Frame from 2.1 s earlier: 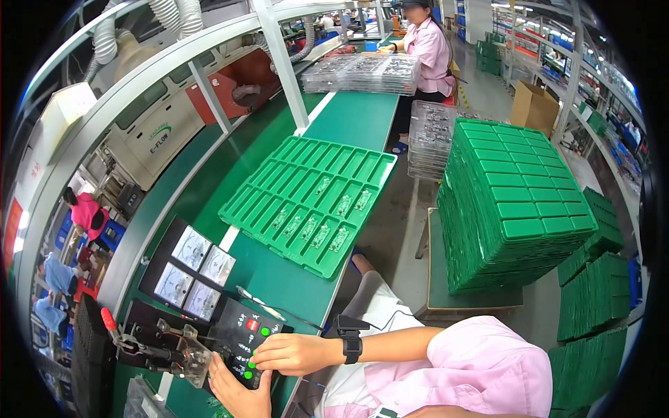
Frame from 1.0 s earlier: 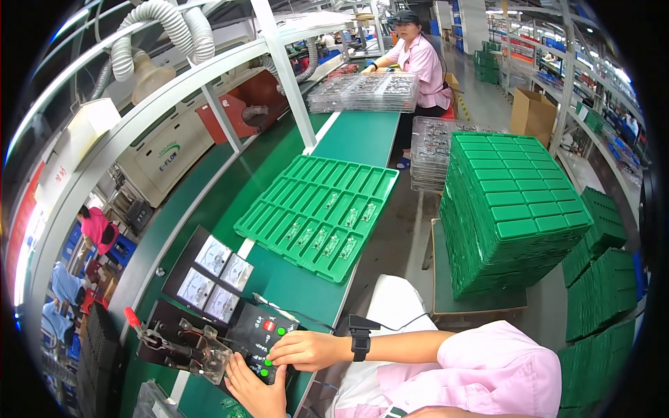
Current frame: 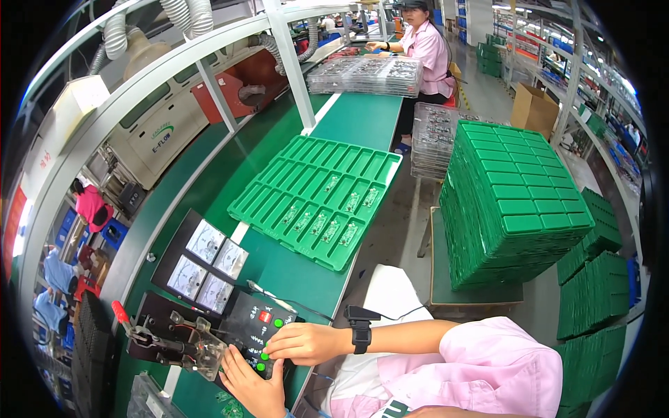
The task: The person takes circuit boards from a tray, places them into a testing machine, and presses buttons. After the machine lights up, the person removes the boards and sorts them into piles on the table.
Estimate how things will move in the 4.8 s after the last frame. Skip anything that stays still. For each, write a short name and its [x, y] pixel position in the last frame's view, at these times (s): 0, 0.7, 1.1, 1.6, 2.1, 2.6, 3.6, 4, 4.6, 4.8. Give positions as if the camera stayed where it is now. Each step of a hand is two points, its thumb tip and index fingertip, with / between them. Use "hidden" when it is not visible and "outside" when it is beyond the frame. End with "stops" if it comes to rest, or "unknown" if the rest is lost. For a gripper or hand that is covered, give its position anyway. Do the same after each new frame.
red-handled toggle clamp lever: [120, 312] [120, 312] [120, 312] [170, 359] [121, 312] stops
small green circuit board: hidden hidden [229, 360] [229, 360] [229, 360] [229, 360] hidden hidden [300, 198] [317, 180]
left hand: [281, 358]/[229, 346] [281, 362]/[236, 350] [179, 390]/[143, 382] [235, 387]/[177, 365] [238, 383]/[200, 372] [266, 393]/[208, 370] [233, 406]/[221, 402] [235, 405]/[226, 402] [238, 409]/[230, 409] [234, 409]/[227, 410]
right hand: [290, 355]/[272, 354] [290, 361]/[271, 358] [291, 362]/[272, 360] [293, 359]/[275, 357] [294, 353]/[271, 353] [297, 369]/[272, 365] [216, 376]/[213, 367] [246, 366]/[243, 360] [304, 200]/[298, 196] [323, 190]/[322, 179]

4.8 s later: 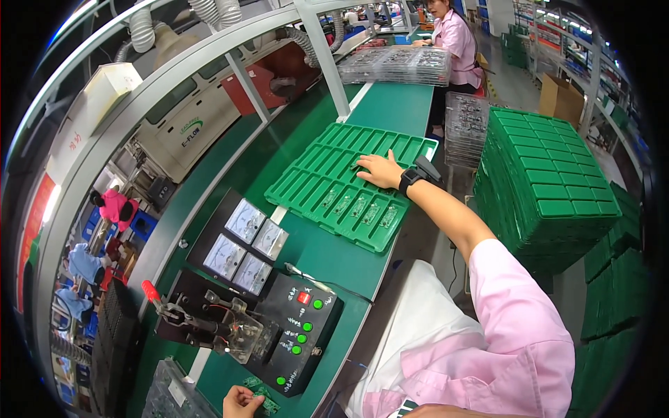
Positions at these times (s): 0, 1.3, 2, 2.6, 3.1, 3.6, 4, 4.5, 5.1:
red-handled toggle clamp lever: [151, 292] [151, 292] [151, 292] [151, 292] [135, 288] [151, 290] stops
green compartment tray: [350, 183] [360, 192] stops
small green circuit board: [255, 395] [219, 369] [258, 341] [259, 345] [264, 344] stops
left hand: [260, 396]/[252, 397] [222, 373]/[214, 363] [274, 354]/[264, 339] [300, 348]/[272, 336] [193, 314]/[150, 305] [254, 363]/[231, 356] [286, 371]/[242, 355] [295, 376]/[248, 357] [259, 385]/[251, 370]
right hand: [361, 176]/[360, 166] [392, 252]/[396, 236] [337, 343]/[323, 333] [328, 346]/[312, 339] [330, 346]/[315, 335] [322, 334]/[305, 329] [332, 345]/[315, 343] [307, 357]/[290, 352] [276, 346]/[273, 340]

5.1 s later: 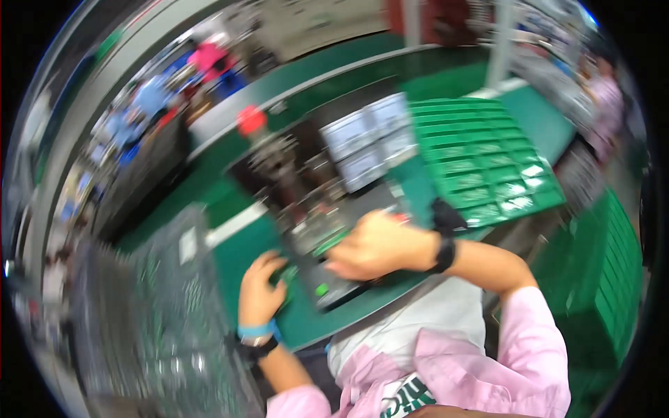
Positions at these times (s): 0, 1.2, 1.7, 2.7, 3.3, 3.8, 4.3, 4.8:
red-handled toggle clamp lever: [251, 121] [251, 121] [251, 121] [251, 121] [251, 121] [251, 121] [286, 215] [286, 223]
small green circuit board: [329, 246] [490, 164] [500, 172] stops
small green circuit board: [285, 276] [316, 243] [328, 237] hidden hidden [326, 246] stops
left hand: [277, 284]/[280, 265] [300, 264]/[304, 251] [326, 262]/[321, 242] [328, 259]/[323, 234] [330, 262]/[323, 235] [288, 211]/[258, 175] [306, 265]/[280, 236] [313, 284]/[284, 250]
right hand: [335, 256]/[338, 248] [499, 169]/[501, 170] [501, 207]/[503, 192] [566, 409]/[559, 405] [552, 409]/[547, 401] [518, 362]/[531, 338] [421, 296]/[413, 272] [379, 291]/[364, 273]

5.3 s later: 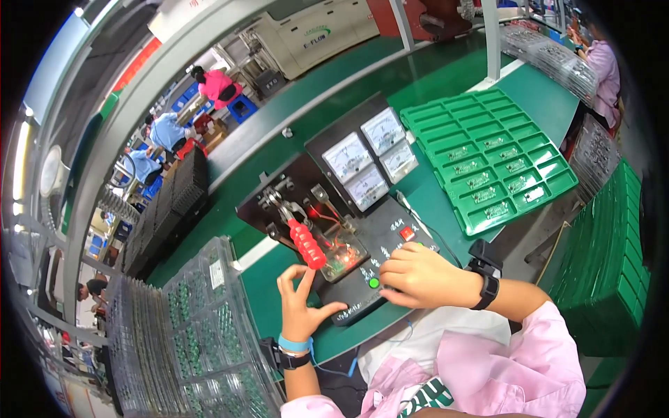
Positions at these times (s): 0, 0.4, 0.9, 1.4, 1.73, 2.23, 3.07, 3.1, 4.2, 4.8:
red-handled toggle clamp lever: [307, 245] [257, 154] [249, 164] [249, 164] [249, 164] [249, 164] [238, 158] [237, 156] [248, 165] [248, 165]
small green circuit board: [344, 262] [344, 262] [337, 266] [419, 181] [484, 136] [484, 134] stops
small green circuit board: hidden [311, 308] [306, 316] [298, 316] [301, 311] [346, 250] [343, 259] stops
left hand: [345, 305]/[315, 262] [310, 290]/[293, 273] [312, 322]/[304, 314] [296, 327]/[291, 320] [297, 317]/[297, 307] [352, 270]/[347, 254] [365, 293]/[360, 286] [366, 294]/[362, 287] [324, 293]/[297, 276] [340, 305]/[310, 256]
right hand: [394, 297]/[380, 282] [263, 182]/[241, 155] [359, 264]/[353, 257] [437, 181]/[436, 175] [489, 138]/[489, 131] [468, 146]/[463, 110] [247, 176]/[244, 141] [247, 178]/[240, 141] [396, 303]/[380, 285] [368, 306]/[349, 287]

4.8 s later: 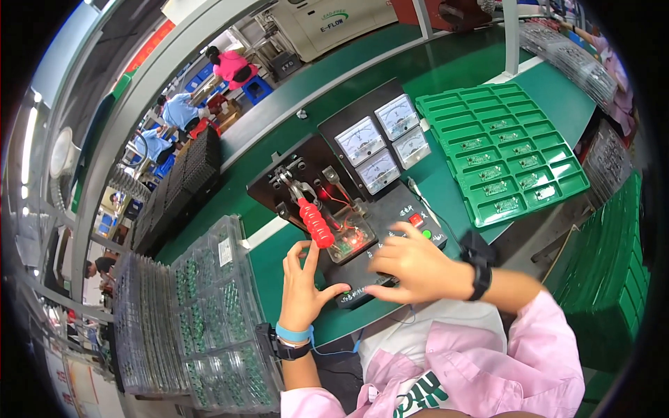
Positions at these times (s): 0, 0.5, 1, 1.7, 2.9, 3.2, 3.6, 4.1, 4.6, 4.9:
red-handled toggle clamp lever: [316, 224] [316, 224] [316, 224] [316, 224] [241, 142] [261, 127] [263, 129] [274, 121] [337, 205] [337, 205]
small green circuit board: [353, 242] hidden hidden [495, 114] stops
small green circuit board: hidden hidden [306, 302] [299, 298] [346, 257] [356, 235] [361, 236] [356, 239] stops
left hand: [347, 289]/[320, 239] [315, 303]/[309, 282] [306, 303]/[305, 296] [300, 304]/[298, 295] [343, 276]/[347, 256] [352, 260]/[355, 237] [388, 269]/[358, 236] [391, 284]/[373, 258] [337, 272]/[322, 253] [348, 277]/[325, 250]
right hand: [375, 292]/[357, 272] [334, 254]/[338, 236] [360, 258]/[360, 251] [489, 122]/[491, 115] [246, 154]/[249, 150] [250, 151]/[255, 145] [256, 149]/[258, 141] [259, 144]/[253, 116] [415, 265]/[404, 242] [411, 282]/[400, 261]

